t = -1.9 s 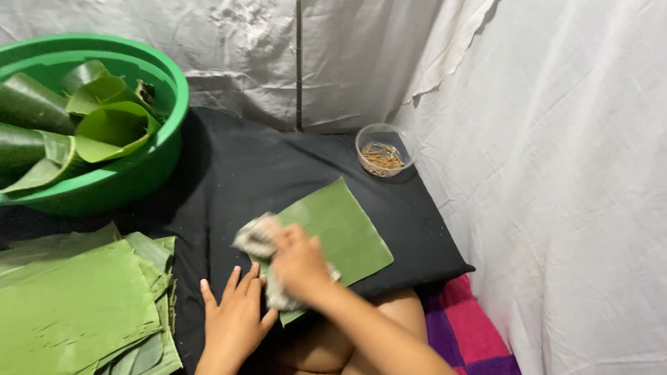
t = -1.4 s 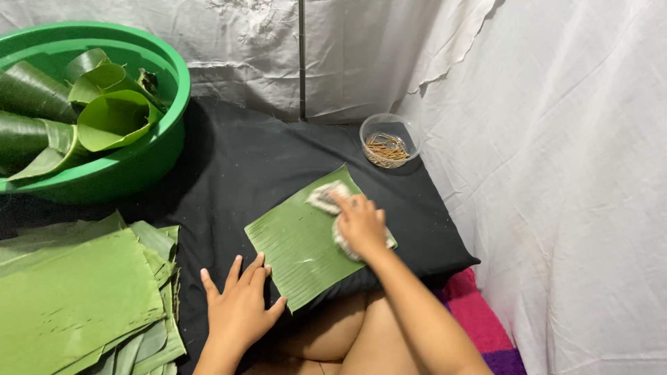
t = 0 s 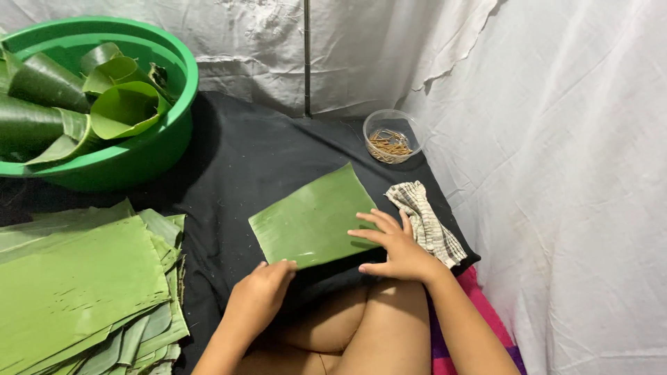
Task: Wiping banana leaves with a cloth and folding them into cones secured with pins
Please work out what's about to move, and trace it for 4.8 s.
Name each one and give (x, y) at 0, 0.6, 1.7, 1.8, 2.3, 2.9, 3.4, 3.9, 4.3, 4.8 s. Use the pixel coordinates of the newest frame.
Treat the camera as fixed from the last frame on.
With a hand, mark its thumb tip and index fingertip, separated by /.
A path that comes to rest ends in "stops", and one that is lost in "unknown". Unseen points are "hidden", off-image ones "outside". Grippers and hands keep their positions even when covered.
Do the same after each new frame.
checkered white cloth: (425, 222) (425, 222) (288, 228) (316, 206) (291, 251) (344, 225) (349, 250) (296, 249) (320, 198) (281, 230)
rectangular banana leaf piece: (313, 220) (320, 223) (324, 235) stops
left hand: (290, 278)/(291, 269) (252, 219)/(255, 200) (280, 281)/(258, 246) (280, 281)/(258, 245) (270, 278)/(256, 238) (281, 280)/(258, 245) (280, 282)/(256, 244) (279, 282)/(255, 254) (280, 281)/(256, 244) (278, 284)/(256, 244)
right hand: (361, 271)/(349, 236) (364, 168)/(365, 166) (270, 237)/(259, 217) (301, 211)/(292, 193) (267, 260)/(258, 239) (320, 234)/(327, 200) (337, 264)/(326, 231) (274, 258)/(268, 231) (305, 199)/(301, 178) (257, 234)/(246, 218)

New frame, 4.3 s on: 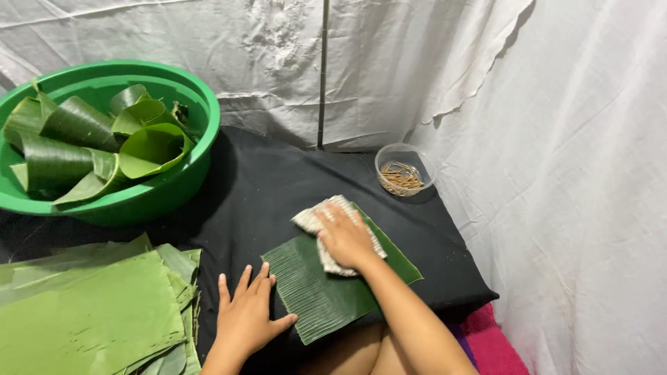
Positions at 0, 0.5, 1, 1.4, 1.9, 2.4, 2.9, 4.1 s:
checkered white cloth: (338, 233) (300, 266) (348, 242) (338, 275) (329, 291) (412, 273) (452, 262) (443, 264)
rectangular banana leaf piece: (339, 271) (339, 271) (339, 271) (339, 271) (339, 271) (339, 271) (340, 263) (345, 259)
left hand: (295, 317)/(271, 278) (293, 321)/(271, 278) (297, 318)/(273, 282) (296, 318)/(271, 279) (293, 318)/(271, 277) (295, 316)/(271, 278) (314, 323)/(319, 297) (301, 314)/(284, 271)
right hand: (320, 232)/(316, 210) (273, 269)/(262, 252) (325, 236)/(324, 215) (311, 280)/(305, 253) (297, 295)/(296, 264) (395, 273)/(383, 248) (393, 307)/(378, 274) (431, 258)/(429, 222)

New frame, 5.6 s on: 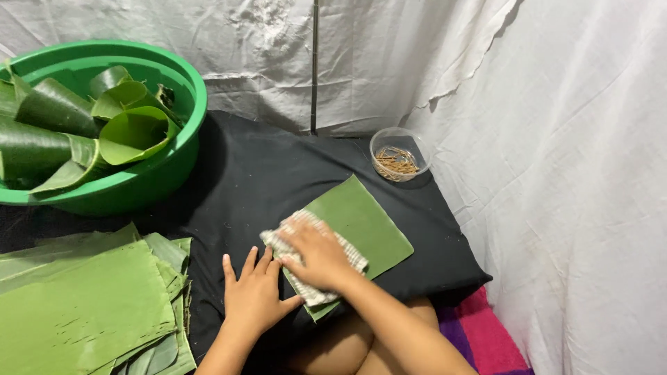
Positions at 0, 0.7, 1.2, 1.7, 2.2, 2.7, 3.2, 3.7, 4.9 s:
checkered white cloth: (312, 256) (340, 235) (375, 233) (330, 295) (439, 259) (462, 267) (462, 267) (440, 254) (348, 228)
rectangular banana leaf piece: (338, 242) (338, 242) (338, 242) (338, 242) (338, 242) (334, 239) (339, 250) (338, 258) (338, 258)
left hand: (302, 300)/(278, 262) (304, 299)/(276, 261) (304, 299)/(276, 263) (300, 297)/(276, 258) (304, 296)/(277, 257) (300, 298)/(315, 275) (267, 237)/(262, 217) (288, 296)/(277, 258) (288, 301)/(271, 262)
right hand: (281, 262)/(277, 232) (323, 225)/(306, 214) (359, 226)/(344, 208) (299, 290)/(291, 267) (424, 250)/(411, 229) (383, 284)/(370, 251) (385, 189)/(386, 174) (423, 241)/(433, 217) (327, 217)/(326, 195)

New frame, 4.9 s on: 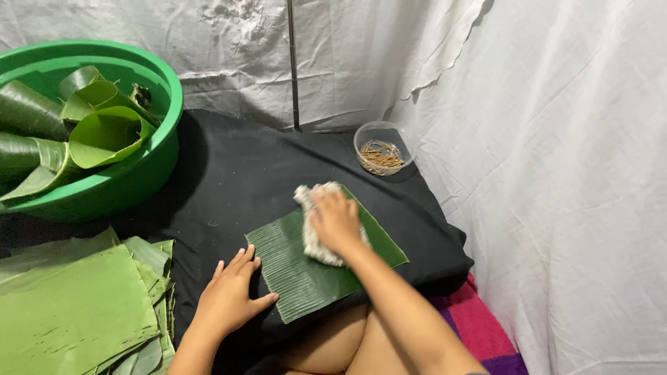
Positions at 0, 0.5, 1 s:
checkered white cloth: (329, 223) (320, 253) (297, 290)
right hand: (311, 213)/(310, 191) (295, 256)/(301, 221) (274, 289)/(270, 255)

